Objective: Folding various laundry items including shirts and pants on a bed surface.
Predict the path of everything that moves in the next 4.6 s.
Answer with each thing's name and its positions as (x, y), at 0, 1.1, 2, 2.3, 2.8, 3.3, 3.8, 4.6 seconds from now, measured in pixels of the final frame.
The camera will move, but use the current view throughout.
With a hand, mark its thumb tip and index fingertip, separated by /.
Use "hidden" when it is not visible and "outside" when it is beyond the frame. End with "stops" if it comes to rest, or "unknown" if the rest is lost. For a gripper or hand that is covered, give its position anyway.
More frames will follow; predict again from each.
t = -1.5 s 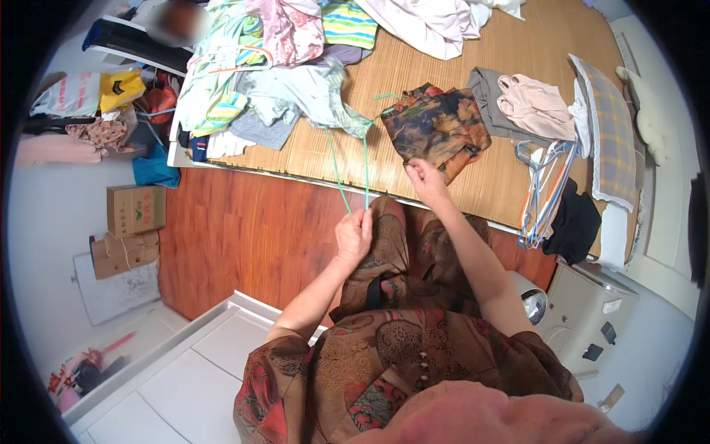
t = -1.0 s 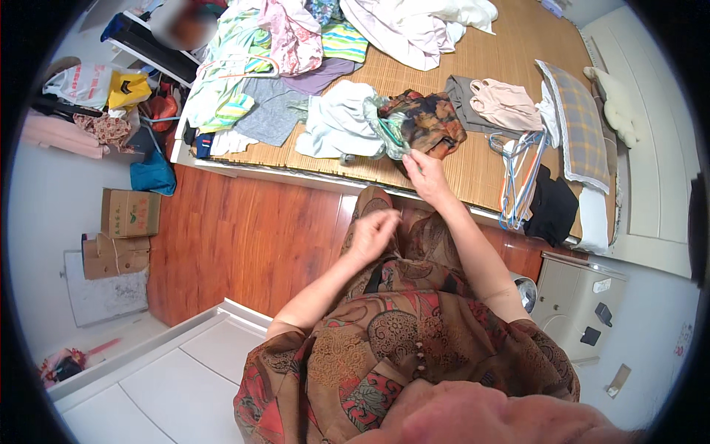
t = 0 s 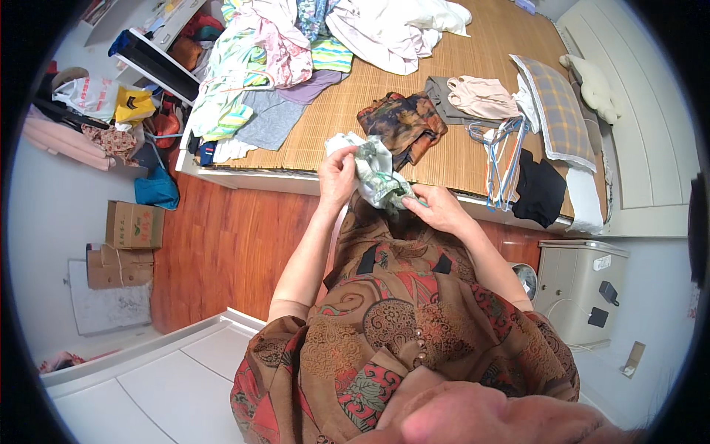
green patterned underwear: (375, 171) (388, 201) (412, 204) (399, 217) (413, 208) (433, 197) stops
green wire hanger: (388, 181) (401, 179) (438, 152) (404, 172) (435, 159) (508, 155) (506, 147) (525, 148)
left hand: (351, 157)/(355, 152) (368, 157)/(372, 155) (412, 187)/(411, 177) (425, 191)/(419, 194) (443, 222)/(439, 225) (461, 219)/(463, 218) (466, 196)/(463, 182) (432, 178)/(435, 189)
right hand: (407, 201)/(416, 203) (427, 206)/(434, 206) (436, 185)/(430, 182) (416, 191)/(425, 192) (449, 150)/(445, 161) (537, 145)/(526, 138) (537, 146)/(528, 140) (491, 152)/(495, 142)

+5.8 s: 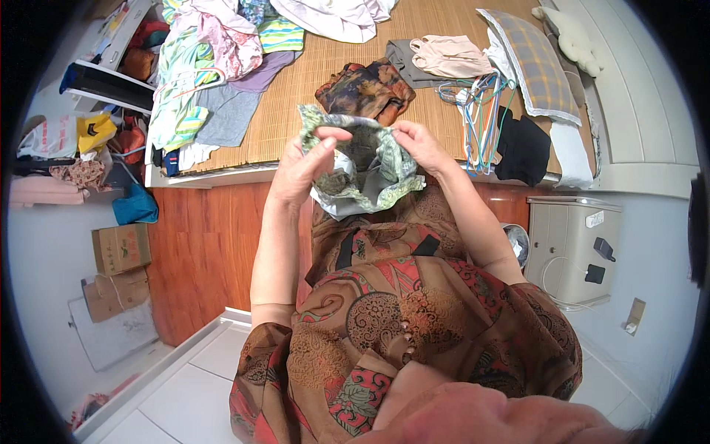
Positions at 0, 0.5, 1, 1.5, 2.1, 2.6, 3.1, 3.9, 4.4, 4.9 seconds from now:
green patterned underwear: (361, 161) (372, 161) (358, 168) (357, 156) (425, 121) (410, 131) (364, 158) (383, 158) (393, 162) (415, 130)
left hand: (335, 139)/(347, 137) (362, 167)/(348, 123) (301, 127)/(334, 117) (314, 134)/(337, 121) (363, 148)/(346, 125) (337, 143)/(342, 135) (305, 131)/(335, 122) (338, 127)/(364, 109) (342, 128)/(354, 113) (344, 158)/(341, 126)
right hand: (389, 139)/(382, 139) (404, 130)/(369, 117) (417, 110)/(406, 114) (394, 144)/(376, 135) (457, 89)/(431, 78) (524, 94)/(493, 68) (431, 101)/(413, 85) (413, 117)/(392, 106) (416, 113)/(411, 84) (490, 41)/(482, 16)

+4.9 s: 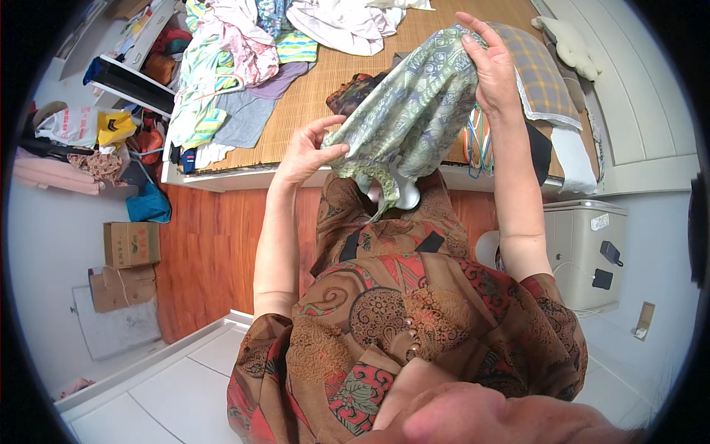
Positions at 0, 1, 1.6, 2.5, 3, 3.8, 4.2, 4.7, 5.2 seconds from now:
green patterned underwear: (408, 120) (379, 151) (363, 147) (372, 116) (370, 123) (370, 128) (354, 115) (382, 131) (382, 129)
left hand: (346, 148)/(345, 121) (327, 109)/(329, 118) (313, 114)/(319, 117) (327, 94)/(305, 58) (330, 86)/(299, 47) (354, 80)/(324, 55) (329, 73)/(314, 45) (336, 78)/(340, 62) (361, 122)/(367, 104)
right hand: (467, 36)/(460, 16) (404, 119)/(399, 119) (390, 126)/(388, 131) (426, 70)/(413, 61) (423, 127)/(403, 87) (361, 101)/(361, 87) (393, 81)/(391, 51) (382, 108)/(372, 103) (400, 90)/(392, 91)

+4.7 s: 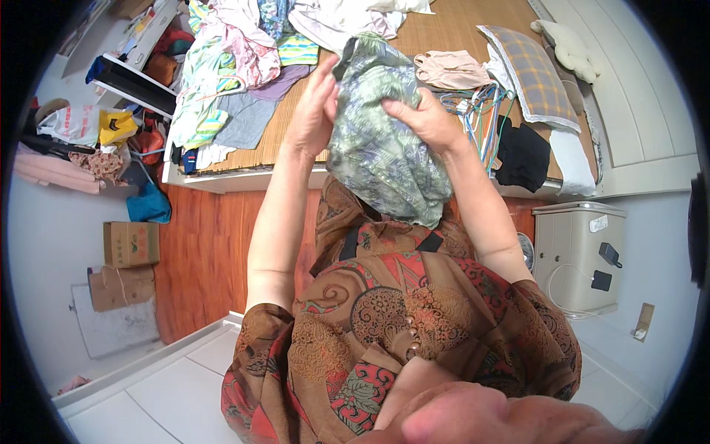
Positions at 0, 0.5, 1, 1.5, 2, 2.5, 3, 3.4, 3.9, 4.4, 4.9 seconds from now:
green patterned underwear: (383, 131) (383, 129) (373, 165) (370, 140) (355, 164) (364, 170) (375, 164) (327, 153) (275, 144) stops
left hand: (339, 78)/(342, 63) (362, 122)/(368, 105) (365, 125)/(376, 119) (340, 137)/(359, 138) (333, 148)/(357, 136) (345, 149)/(369, 143) (345, 152)/(366, 151) (318, 149)/(319, 144) (259, 150)/(241, 153) (289, 150)/(277, 138) (277, 130)/(266, 123)
right hand: (384, 108)/(373, 104) (401, 90)/(393, 92) (379, 144)/(377, 130) (389, 123)/(374, 126) (378, 139)/(379, 132) (374, 157)/(374, 149) (387, 144)/(383, 141) (343, 136)/(343, 136) (340, 134)/(340, 123) (360, 145)/(355, 129) (362, 144)/(358, 130)

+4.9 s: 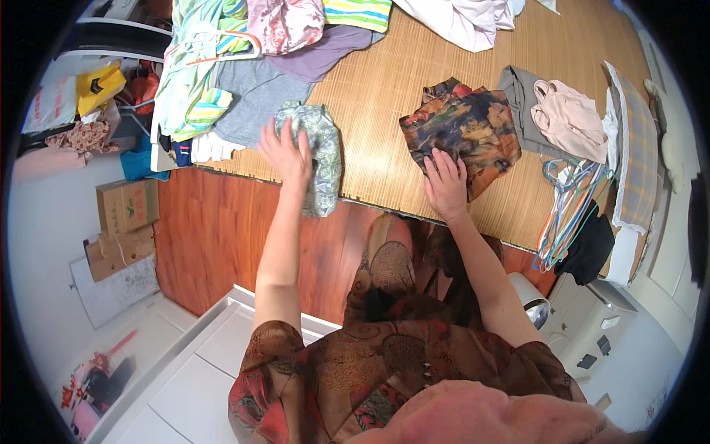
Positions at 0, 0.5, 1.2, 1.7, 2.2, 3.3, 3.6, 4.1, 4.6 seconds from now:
purple underwear: (324, 51) (326, 48) (400, 60) (443, 201) (453, 309) (460, 359) (465, 358) (465, 329) (470, 296)
white hanger: hidden hidden (415, 37) (446, 143) (449, 211) (462, 294) (479, 302) (480, 301) (602, 304)
left hand: (310, 133)/(294, 119) (321, 69)/(317, 64) (411, 96)/(414, 93) (468, 288)/(472, 282) (380, 247)/(337, 218) (436, 318)/(424, 315) (418, 318)/(429, 315) (383, 258)/(392, 248) (424, 252)/(435, 249)
right hand: (430, 179)/(430, 160) (430, 181)/(431, 163) (431, 175)/(433, 155) (490, 171)/(474, 154) (499, 323)/(489, 290) (490, 352)/(482, 339) (501, 351)/(493, 340) (509, 347)/(505, 334) (627, 333)/(630, 322)

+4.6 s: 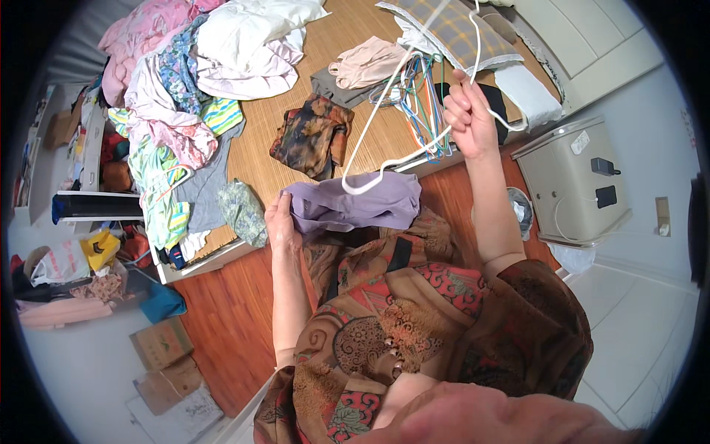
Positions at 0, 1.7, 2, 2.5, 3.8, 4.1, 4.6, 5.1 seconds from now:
purple underwear: (353, 203) (324, 213) (315, 216) (321, 211) (304, 219) (310, 217) (320, 217) (324, 218)
white hanger: (419, 102) (372, 152) stops
left hand: (284, 192)/(293, 188) (287, 196)/(295, 189) (281, 197)/(287, 189) (280, 200)/(271, 191) (253, 214)/(277, 188) (278, 231)/(287, 195) (248, 210)/(263, 191) (283, 197)/(313, 185)
right hand: (468, 84)/(453, 77) (330, 202)/(316, 181) (330, 211)/(315, 187) (334, 182)/(308, 184) (330, 196)/(317, 174) (335, 192)/(321, 188) (337, 171)/(334, 179) (326, 166)/(319, 157)

